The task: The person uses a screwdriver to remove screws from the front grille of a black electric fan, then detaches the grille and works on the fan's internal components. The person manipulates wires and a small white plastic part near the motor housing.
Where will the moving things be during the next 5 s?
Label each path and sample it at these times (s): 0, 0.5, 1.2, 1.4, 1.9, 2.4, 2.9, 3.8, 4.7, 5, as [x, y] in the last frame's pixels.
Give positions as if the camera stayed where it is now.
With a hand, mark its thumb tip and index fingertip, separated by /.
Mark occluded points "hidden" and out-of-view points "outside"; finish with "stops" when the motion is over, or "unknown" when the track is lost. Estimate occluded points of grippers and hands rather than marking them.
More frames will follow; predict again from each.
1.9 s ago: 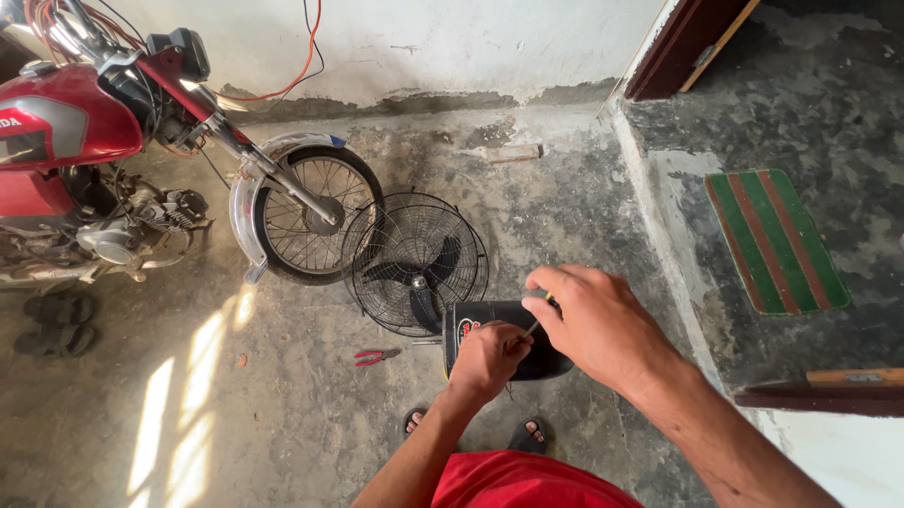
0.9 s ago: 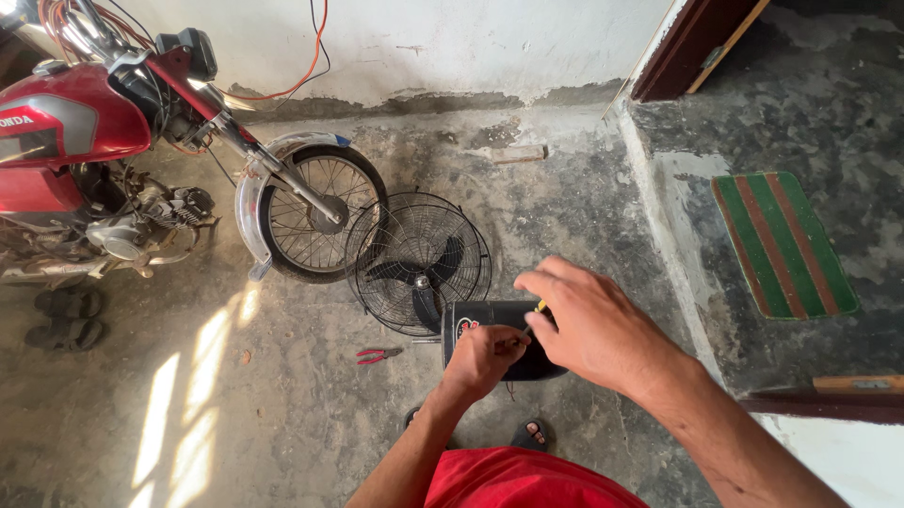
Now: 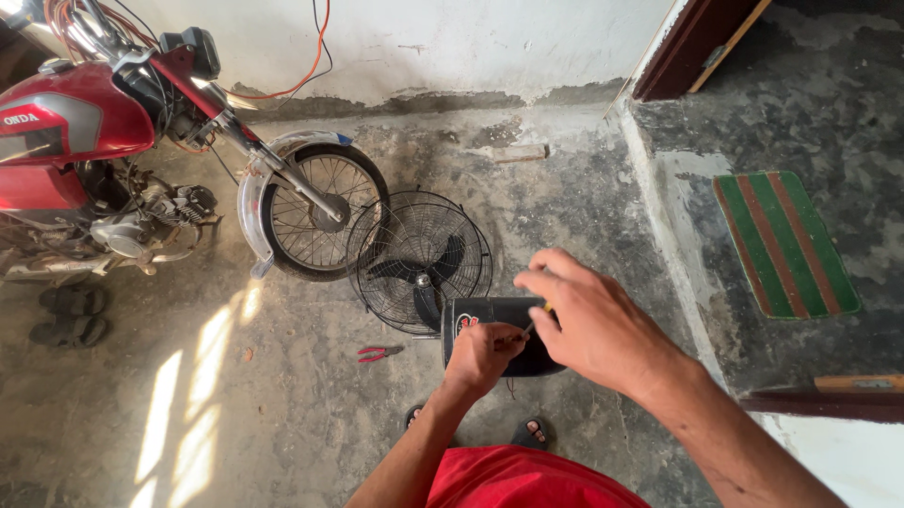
right hand: [540, 316]/[520, 283] [535, 308]/[520, 280] [534, 306]/[516, 277] [533, 305]/[513, 282] [539, 302]/[525, 278] [559, 315]/[518, 302] [539, 309]/[521, 280] [541, 303]/[515, 282] [540, 303]/[537, 279] [551, 315]/[547, 281]

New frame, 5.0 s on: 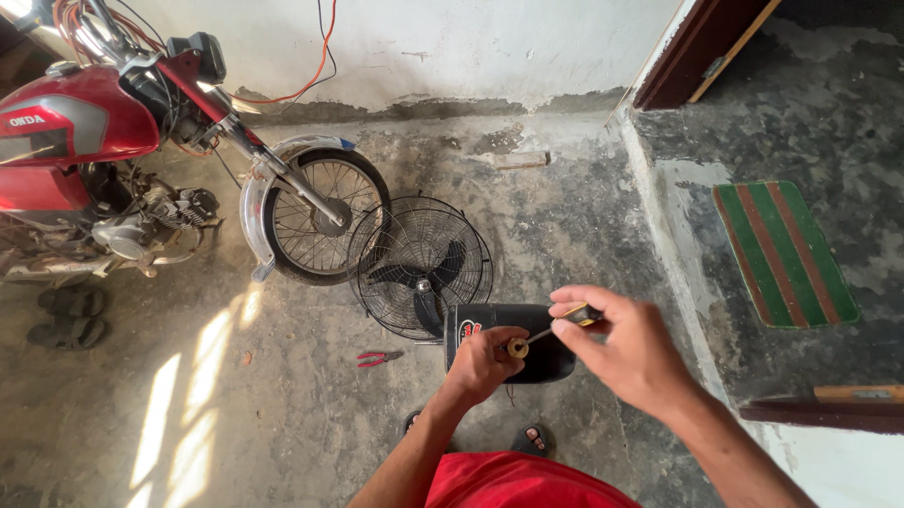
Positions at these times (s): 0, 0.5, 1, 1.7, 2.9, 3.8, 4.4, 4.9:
yellow and black screwdriver: [568, 320] [549, 306] [548, 313] [554, 320] [547, 338] [564, 333] [547, 329] [556, 324]
small white plastic knob: [517, 347] [517, 350] [519, 352] [521, 353] [528, 362] [529, 360] [524, 355] [535, 353]
left hand: [519, 366]/[524, 334] [518, 368]/[522, 336] [520, 370]/[524, 337] [519, 367]/[530, 341] [523, 376]/[531, 351] [535, 370]/[535, 348] [526, 364]/[534, 343] [544, 362]/[536, 337]
right hand: [560, 324]/[555, 291] [539, 317]/[533, 267] [534, 321]/[535, 308] [549, 334]/[561, 319] [550, 334]/[546, 313] [563, 339]/[552, 316] [557, 338]/[529, 313] [558, 321]/[535, 294]

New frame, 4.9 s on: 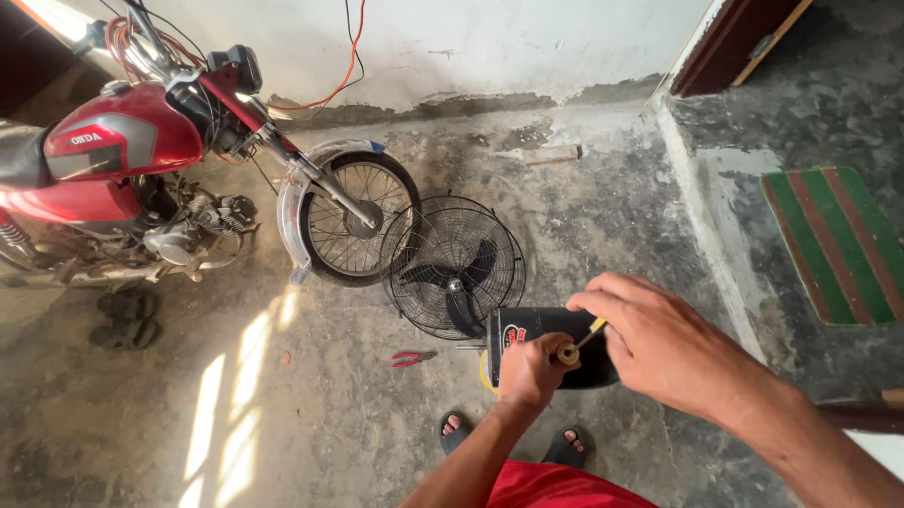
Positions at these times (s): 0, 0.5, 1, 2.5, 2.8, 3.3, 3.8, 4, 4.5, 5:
yellow and black screwdriver: [595, 327] [589, 328] [588, 322] [589, 321] [590, 313] [596, 302] [587, 308] [585, 306] [597, 295] [585, 305]
left hand: [578, 364]/[569, 339] [557, 362]/[560, 337] [572, 347]/[567, 348] [546, 345]/[564, 326] [553, 364]/[562, 334] [564, 346]/[567, 330] [563, 342]/[569, 333] [565, 341]/[569, 330] [580, 336]/[577, 323] [585, 337]/[568, 326]
right hand: [597, 324]/[571, 296] [602, 334]/[584, 320] [592, 328]/[575, 292] [595, 329]/[592, 309] [588, 321]/[601, 313] [584, 308]/[605, 296] [597, 307]/[589, 299] [607, 308]/[582, 308] [592, 309]/[591, 287] [592, 310]/[612, 301]

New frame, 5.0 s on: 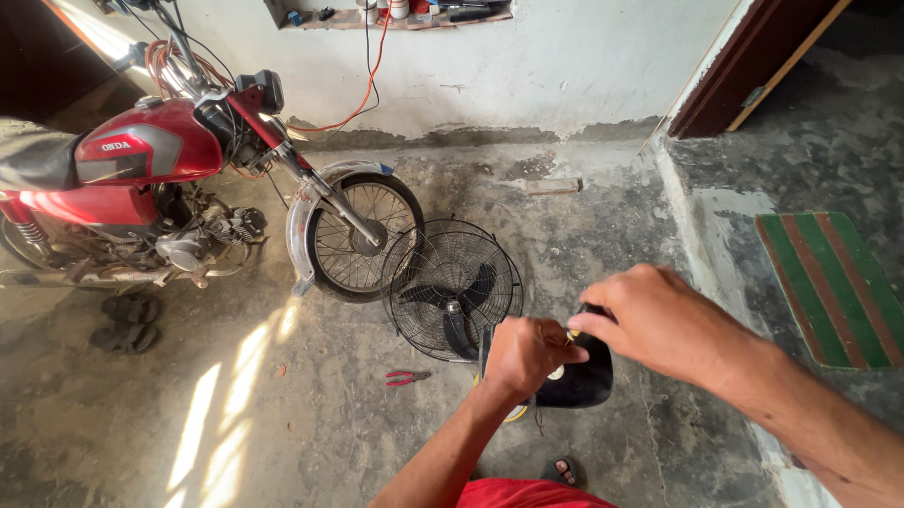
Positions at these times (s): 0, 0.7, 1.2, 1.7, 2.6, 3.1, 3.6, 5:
yellow and black screwdriver: [578, 325] [573, 317] [582, 319] [581, 324] [593, 316] [645, 291] [597, 361] [650, 389]
left hand: [580, 358]/[563, 346] [575, 353]/[574, 342] [576, 348]/[582, 332] [571, 347]/[576, 330] [554, 370]/[551, 350] [546, 359]/[548, 356] [536, 350]/[543, 352] [537, 352]/[541, 355]
right hand: [584, 329]/[604, 322] [579, 312]/[573, 287] [589, 316]/[564, 284] [592, 319]/[572, 304] [597, 315]/[584, 281] [621, 253]/[612, 231] [548, 370]/[563, 361] [552, 375]/[563, 366]

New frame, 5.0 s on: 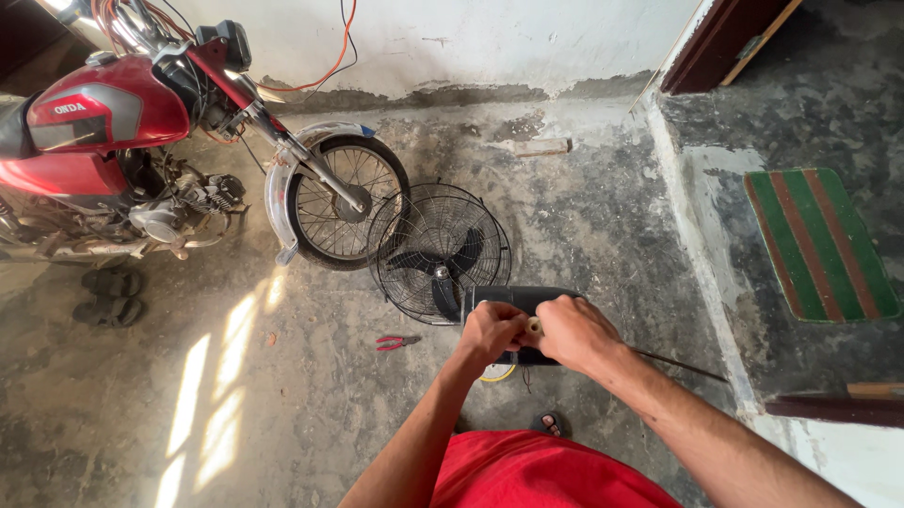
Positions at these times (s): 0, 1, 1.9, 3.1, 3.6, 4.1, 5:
yellow and black screwdriver: [633, 350] [632, 349] [601, 368] [615, 220] [615, 218] [611, 211] [629, 138]
small white plastic knob: [534, 326] [533, 322] [522, 292] [524, 310] [526, 311] [518, 313] [502, 285]
left hand: [522, 317]/[526, 321] [526, 320]/[524, 322] [509, 296]/[516, 296] [535, 300]/[549, 300] [533, 301]/[548, 303] [525, 293]/[537, 303] [495, 261]/[513, 269]
right hand: [536, 339]/[547, 331] [542, 334]/[541, 317] [529, 299]/[531, 291] [675, 102]/[653, 146] [663, 104]/[644, 146] [644, 103]/[632, 143] [593, 123]/[588, 148]

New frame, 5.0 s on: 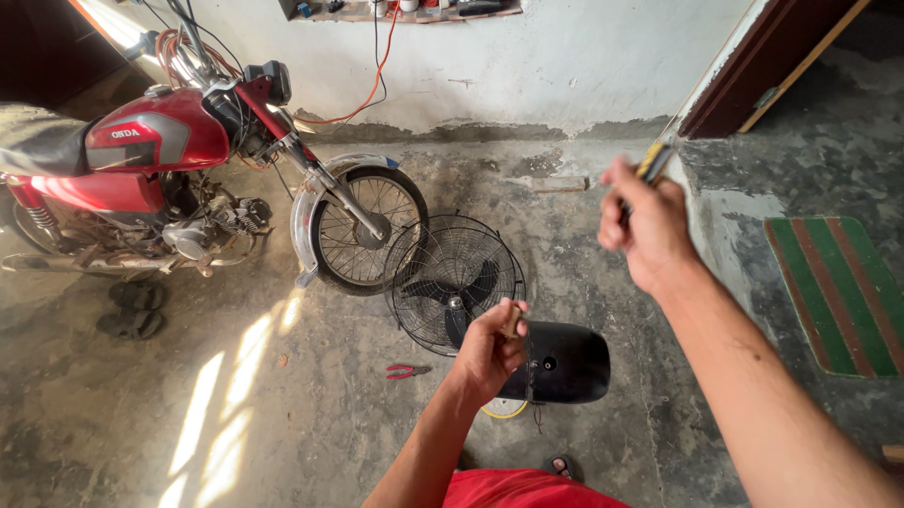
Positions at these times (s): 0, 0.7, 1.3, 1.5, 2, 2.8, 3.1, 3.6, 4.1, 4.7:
yellow and black screwdriver: [636, 190] [545, 319] [568, 309] [569, 311] [570, 311] [539, 331] [529, 357] [511, 417] [454, 457] [383, 422]
small white plastic knob: [510, 322] [507, 286] [494, 302] [494, 307] [493, 312] [482, 291] [474, 316] [451, 386] [407, 406] [344, 375]
left hand: [504, 298]/[521, 307] [494, 278]/[505, 277] [482, 288]/[494, 287] [485, 289]/[495, 282] [485, 291]/[498, 283] [462, 291]/[473, 294] [456, 319]/[469, 317] [450, 382]/[460, 383] [408, 398]/[418, 400] [331, 366]/[354, 362]
right hand: [602, 175]/[597, 197] [510, 323]/[510, 309] [553, 256]/[544, 254] [558, 257]/[552, 249] [579, 243]/[570, 244] [497, 293]/[502, 286] [478, 329]/[484, 323] [450, 392]/[458, 384] [400, 416]/[417, 402] [333, 381]/[347, 372]

